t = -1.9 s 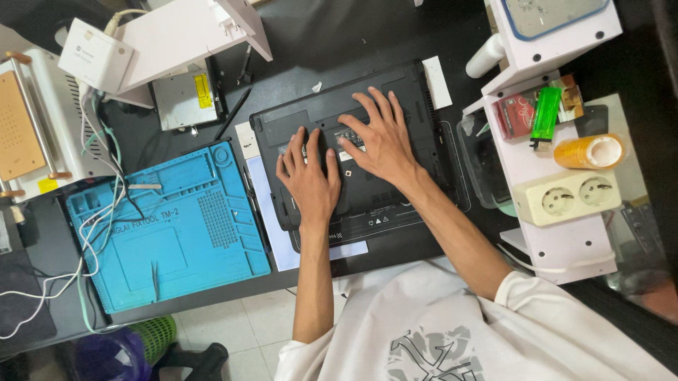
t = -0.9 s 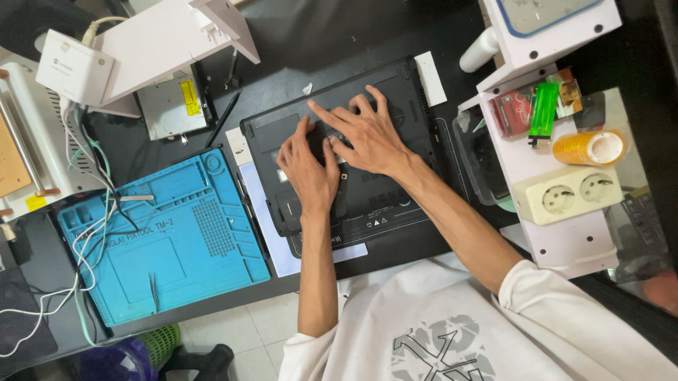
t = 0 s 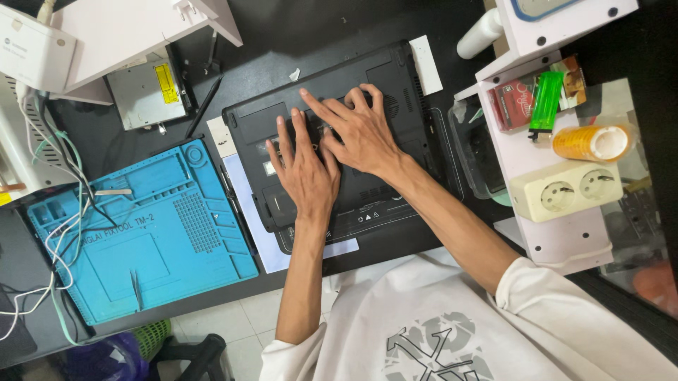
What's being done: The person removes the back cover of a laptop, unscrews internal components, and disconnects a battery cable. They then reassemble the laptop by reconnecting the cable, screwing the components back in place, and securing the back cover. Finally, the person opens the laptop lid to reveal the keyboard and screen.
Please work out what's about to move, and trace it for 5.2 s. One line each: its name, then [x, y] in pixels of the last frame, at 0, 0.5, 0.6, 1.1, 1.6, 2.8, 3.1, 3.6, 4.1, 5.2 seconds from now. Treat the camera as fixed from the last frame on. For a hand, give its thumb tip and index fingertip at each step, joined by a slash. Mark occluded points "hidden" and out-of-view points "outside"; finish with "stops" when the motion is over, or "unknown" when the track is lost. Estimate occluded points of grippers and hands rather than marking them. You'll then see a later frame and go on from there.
black laptop battery: [316, 86] [316, 86] [316, 86] [319, 83] [318, 84] [326, 24] outside outside outside [323, 3]
left hand: [322, 143]/[296, 114] [295, 114]/[295, 76] [294, 115]/[297, 70] [296, 110]/[317, 71] [301, 111]/[320, 83] [292, 51]/[282, 12] [303, 14]/outside outside outside [250, 196]/[240, 176]
right hand: [326, 132]/[305, 92] [326, 133]/[307, 89] [327, 132]/[307, 89] [328, 135]/[313, 106] [329, 137]/[314, 107] [330, 132]/[311, 101] [332, 130]/[313, 99] [329, 125]/[314, 98] [344, 139]/[338, 111] [430, 136]/[434, 106]

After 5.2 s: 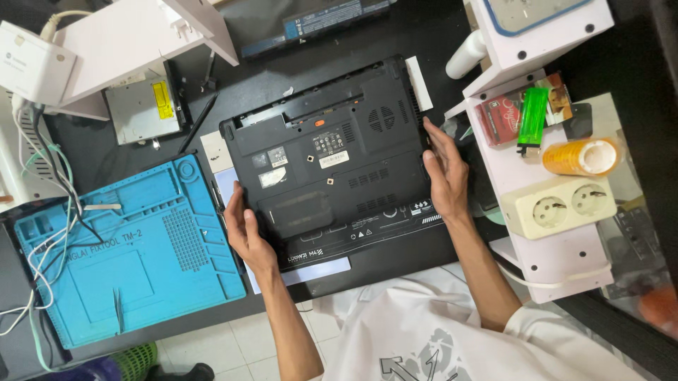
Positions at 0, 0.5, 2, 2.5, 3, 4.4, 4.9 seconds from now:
dark-handled screwdriver: hidden hidden [223, 226] [277, 198] [300, 188] hidden hidden
left hand: [245, 208]/[236, 188] [249, 207]/[241, 187] [227, 242]/[220, 246] [263, 211]/[263, 203] [278, 207]/[286, 197] [313, 177]/[318, 153] [311, 179]/[318, 158]
right hand: [427, 150]/[430, 122] [424, 149]/[425, 121] [414, 151]/[418, 126] [349, 190]/[346, 167] [337, 199]/[333, 171] [338, 199]/[339, 168] [338, 210]/[338, 163]

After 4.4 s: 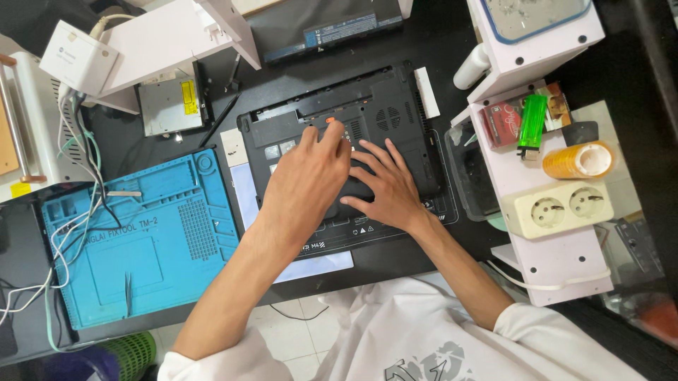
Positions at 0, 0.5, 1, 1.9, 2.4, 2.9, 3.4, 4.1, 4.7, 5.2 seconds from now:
dark-handled screwdriver: hidden hidden hidden hidden hidden hidden hidden [322, 155] [313, 149] [305, 145]
left hand: [321, 172]/[327, 150] [319, 174]/[327, 155] [324, 177]/[330, 158] [329, 168]/[330, 161] [321, 176]/[325, 155] [322, 174]/[322, 147] [326, 162]/[321, 133] [344, 156]/[319, 151] [328, 150]/[307, 145] [325, 145]/[303, 142]
right hand: [344, 202]/[347, 173] [344, 213]/[346, 168] [344, 213]/[348, 168] [342, 214]/[348, 170] [341, 214]/[345, 171] [341, 213]/[342, 174] [339, 213]/[342, 173] [339, 212]/[344, 173] [337, 186]/[340, 169] [337, 177]/[342, 168]

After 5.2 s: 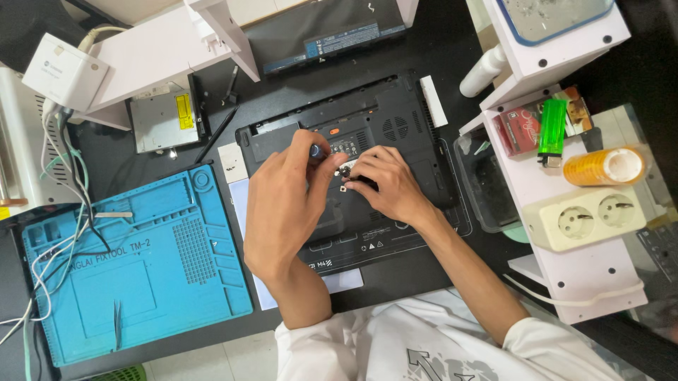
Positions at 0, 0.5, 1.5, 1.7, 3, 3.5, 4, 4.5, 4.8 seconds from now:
dark-handled screwdriver: [321, 156] [324, 153] [245, 204] [227, 215] [230, 223] [236, 208] [242, 217] stops
left hand: [341, 156]/[318, 153] [339, 151]/[323, 147] [233, 197]/[230, 204] [212, 214]/[211, 224] [200, 234]/[206, 229] [215, 199]/[214, 210] [228, 211]/[223, 213] stops
right hand: [347, 188]/[352, 179] [365, 168]/[358, 150] [345, 201]/[340, 173] [343, 202]/[339, 178] [342, 203]/[340, 184] [303, 234]/[293, 205] [297, 244]/[288, 214] stops

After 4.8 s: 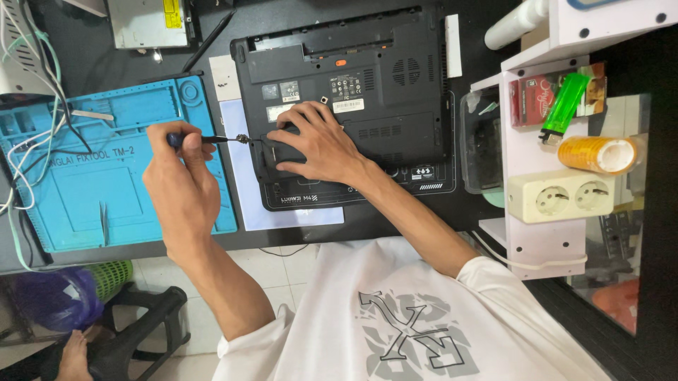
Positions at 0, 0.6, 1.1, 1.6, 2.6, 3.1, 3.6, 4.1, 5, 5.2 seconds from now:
dark-handled screwdriver: [211, 140] [221, 141] [215, 139] [229, 143] [214, 145] [228, 146] [219, 142] [211, 143] [212, 148] [230, 155]
left hand: [192, 130]/[190, 134] [205, 135]/[201, 133] [211, 124]/[196, 139] [222, 139]/[210, 132] [213, 152]/[199, 131] [222, 144]/[211, 140] [219, 143]/[196, 141] [210, 140]/[188, 145] [207, 146]/[183, 156] [223, 150]/[203, 156]
right hand: [280, 171]/[273, 139] [278, 168]/[269, 136] [276, 172]/[267, 142] [281, 171]/[274, 140] [285, 191]/[260, 143] [285, 191]/[260, 144] [285, 189]/[263, 143] [284, 189]/[265, 141] [281, 159]/[275, 127] [286, 145]/[282, 134]

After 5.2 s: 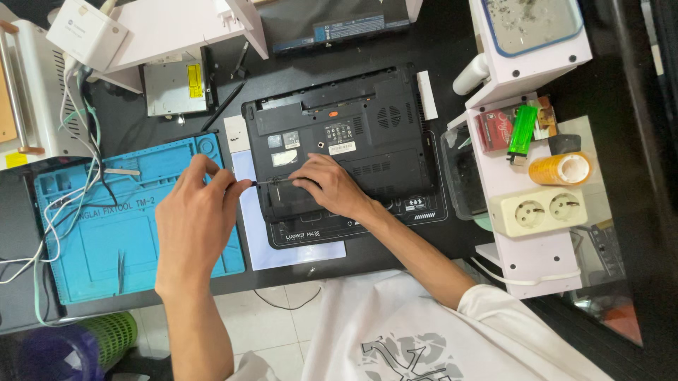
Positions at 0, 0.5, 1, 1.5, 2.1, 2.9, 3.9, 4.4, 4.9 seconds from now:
black laptop: [339, 145] [339, 145] [339, 145] [343, 134] [343, 115] [341, 113] [341, 112] [342, 112] [345, 108]
dark-handled screwdriver: [252, 184] [302, 173] [278, 161] [235, 161] [231, 143] [233, 136] [237, 137] [241, 134] [270, 134]
left hand: [247, 180]/[231, 186] [293, 171]/[287, 174] [268, 159]/[273, 156] [234, 178]/[255, 182] [232, 155]/[250, 141] [231, 153]/[250, 157] [234, 150]/[252, 149] [236, 147]/[253, 149] [265, 142]/[268, 138]
right hand: [295, 185]/[292, 176] [340, 151]/[331, 143] [407, 123]/[424, 85] [435, 146]/[443, 111] [436, 134]/[440, 100] [425, 141]/[438, 108] [423, 137]/[434, 108] [422, 136]/[432, 112] [420, 131]/[424, 115]

